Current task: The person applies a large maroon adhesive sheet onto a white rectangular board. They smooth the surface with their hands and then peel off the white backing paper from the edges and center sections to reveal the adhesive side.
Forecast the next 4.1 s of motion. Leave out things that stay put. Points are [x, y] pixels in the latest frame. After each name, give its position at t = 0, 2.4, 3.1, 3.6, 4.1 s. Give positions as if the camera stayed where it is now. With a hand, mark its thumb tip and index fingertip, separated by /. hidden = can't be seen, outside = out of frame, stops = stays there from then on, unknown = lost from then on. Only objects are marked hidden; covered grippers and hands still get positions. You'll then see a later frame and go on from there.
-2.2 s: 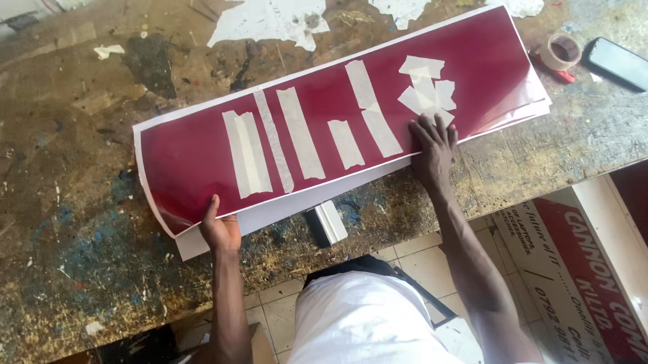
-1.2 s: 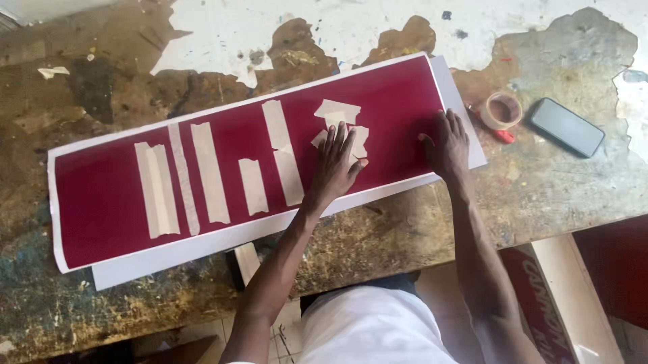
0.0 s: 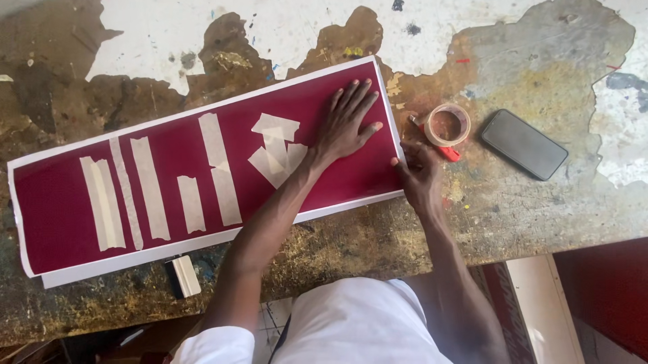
maroon adhesive sheet with masking tape strips: [208, 170] [162, 74] [166, 64] [181, 58] [197, 84]
white rectangular board: [202, 243] [202, 243] [200, 168] [211, 193] [221, 193]
left hand: [381, 126]/[377, 96] [69, 133]/[76, 138] [86, 111]/[96, 114] [128, 118]/[133, 120] [239, 204]/[240, 176]
right hand: [389, 160]/[401, 143] [352, 103]/[352, 67] [244, 200]/[247, 166] [258, 222]/[256, 190] [240, 210]/[232, 189]

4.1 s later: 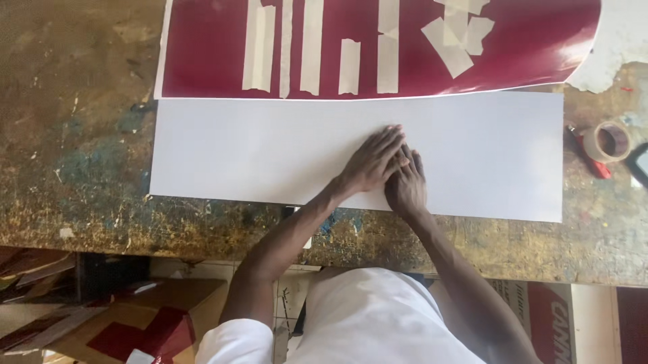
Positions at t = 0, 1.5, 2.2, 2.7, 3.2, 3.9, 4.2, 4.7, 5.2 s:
left hand: [401, 161]/[403, 136] [215, 138]/[187, 120] [217, 168]/[208, 137] [238, 159]/[228, 134] [242, 157]/[218, 131] [208, 142]/[185, 121] [300, 144]/[308, 120] [281, 137]/[319, 128] [288, 123]/[282, 104]
right hand: [382, 171]/[385, 147] [379, 161]/[384, 144] [342, 158]/[358, 137] [251, 171]/[266, 143] [336, 173]/[354, 144] [490, 154]/[520, 141] [326, 152]/[340, 123] [374, 135]/[382, 114] [379, 143]/[391, 129]

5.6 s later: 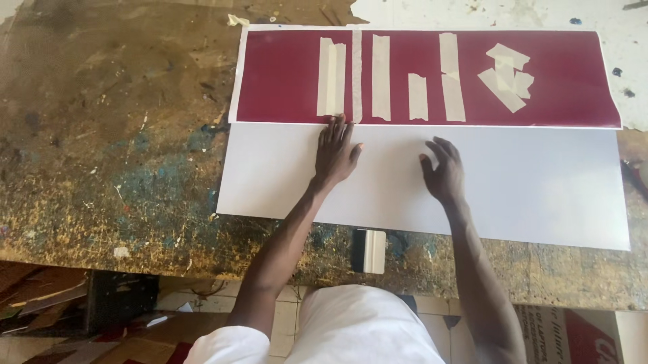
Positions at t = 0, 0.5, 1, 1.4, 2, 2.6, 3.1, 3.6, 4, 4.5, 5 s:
maroon adhesive sheet with masking tape strips: [420, 77] [416, 79] [416, 81] [420, 90] [416, 96] [402, 108] [392, 117] [397, 119] [400, 120] [401, 119] [416, 148]
left hand: [363, 146]/[353, 125] [361, 145]/[350, 122] [355, 140]/[343, 120] [348, 142]/[343, 124] [346, 160]/[341, 138] [334, 171]/[327, 150] [330, 166]/[327, 152] [410, 181]/[408, 159] [411, 180]/[410, 160] [432, 171]/[426, 157] [436, 191]/[430, 178]
right hand: [421, 155]/[427, 143] [363, 147]/[370, 128] [364, 145]/[371, 130] [380, 147]/[377, 142] [422, 160]/[427, 148] [436, 165]/[447, 149] [426, 181]/[427, 168] [438, 185]/[437, 176] [514, 186]/[525, 174] [597, 179]/[606, 172] [602, 193]/[602, 188]

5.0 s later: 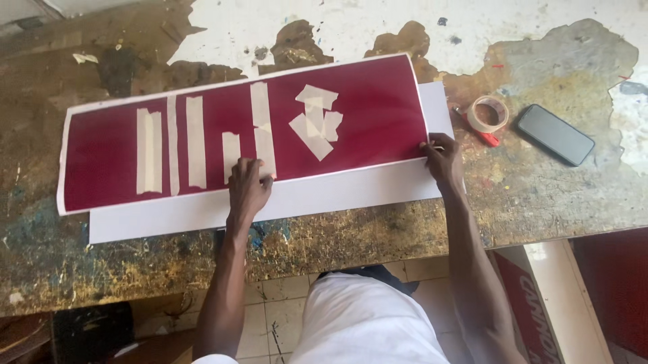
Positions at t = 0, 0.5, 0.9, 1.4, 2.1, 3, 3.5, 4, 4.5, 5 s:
maroon adhesive sheet with masking tape strips: [248, 136] [252, 159] [259, 153] [283, 148] [284, 148] [285, 156] [302, 152] stops
left hand: [270, 174]/[261, 162] [276, 197]/[268, 188] [398, 182]/[403, 165] [455, 193]/[453, 153] [454, 191]/[456, 156] [454, 193]/[457, 181] [459, 192]/[460, 185] [461, 184]/[460, 181] [465, 187]/[465, 181] [465, 188]/[469, 180]
right hand: [418, 141]/[422, 135] [435, 168]/[436, 161] [443, 172]/[441, 160] [471, 149]/[467, 133] [464, 170]/[463, 159] [474, 183]/[468, 180] [476, 190]/[467, 183] [476, 187]/[470, 180] [475, 178]/[469, 181] [474, 180]/[466, 183]

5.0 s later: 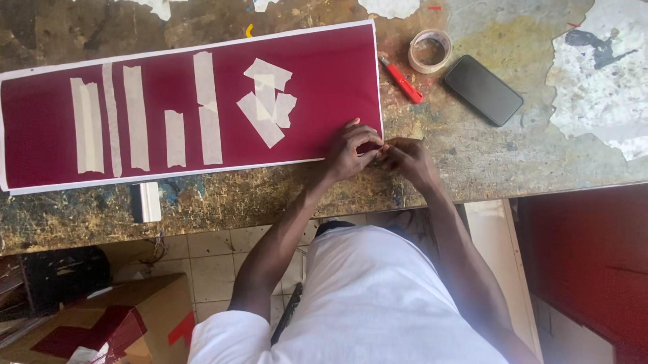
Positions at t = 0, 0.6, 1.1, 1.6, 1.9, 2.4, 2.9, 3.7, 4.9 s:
left hand: [379, 154]/[381, 145] [380, 152]/[381, 134] [380, 152]/[381, 137] [380, 151]/[382, 137] [380, 149]/[384, 135] [379, 149]/[383, 135] [376, 147]/[382, 130] [368, 135]/[373, 133] [368, 134]/[368, 125]
right hand: [385, 145]/[379, 148] [383, 145]/[379, 146] [383, 148]/[380, 146] [383, 147]/[380, 146] [384, 146]/[380, 144] [383, 148]/[380, 147] [383, 148]/[380, 147] [380, 146]/[382, 147] [376, 148]/[368, 140]

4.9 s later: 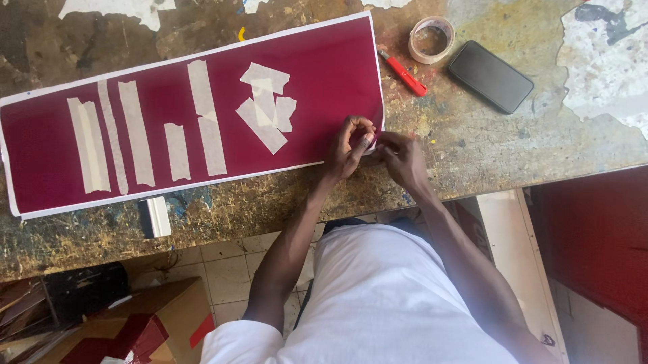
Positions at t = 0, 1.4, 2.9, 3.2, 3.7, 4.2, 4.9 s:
left hand: [370, 134]/[370, 124] [379, 134]/[394, 126] [380, 134]/[398, 126] stops
right hand: [380, 148]/[370, 140] [377, 147]/[395, 127] [394, 151]/[393, 149] [394, 151]/[392, 149] [395, 152]/[393, 152] [394, 153]/[390, 151] [393, 159]/[386, 153]

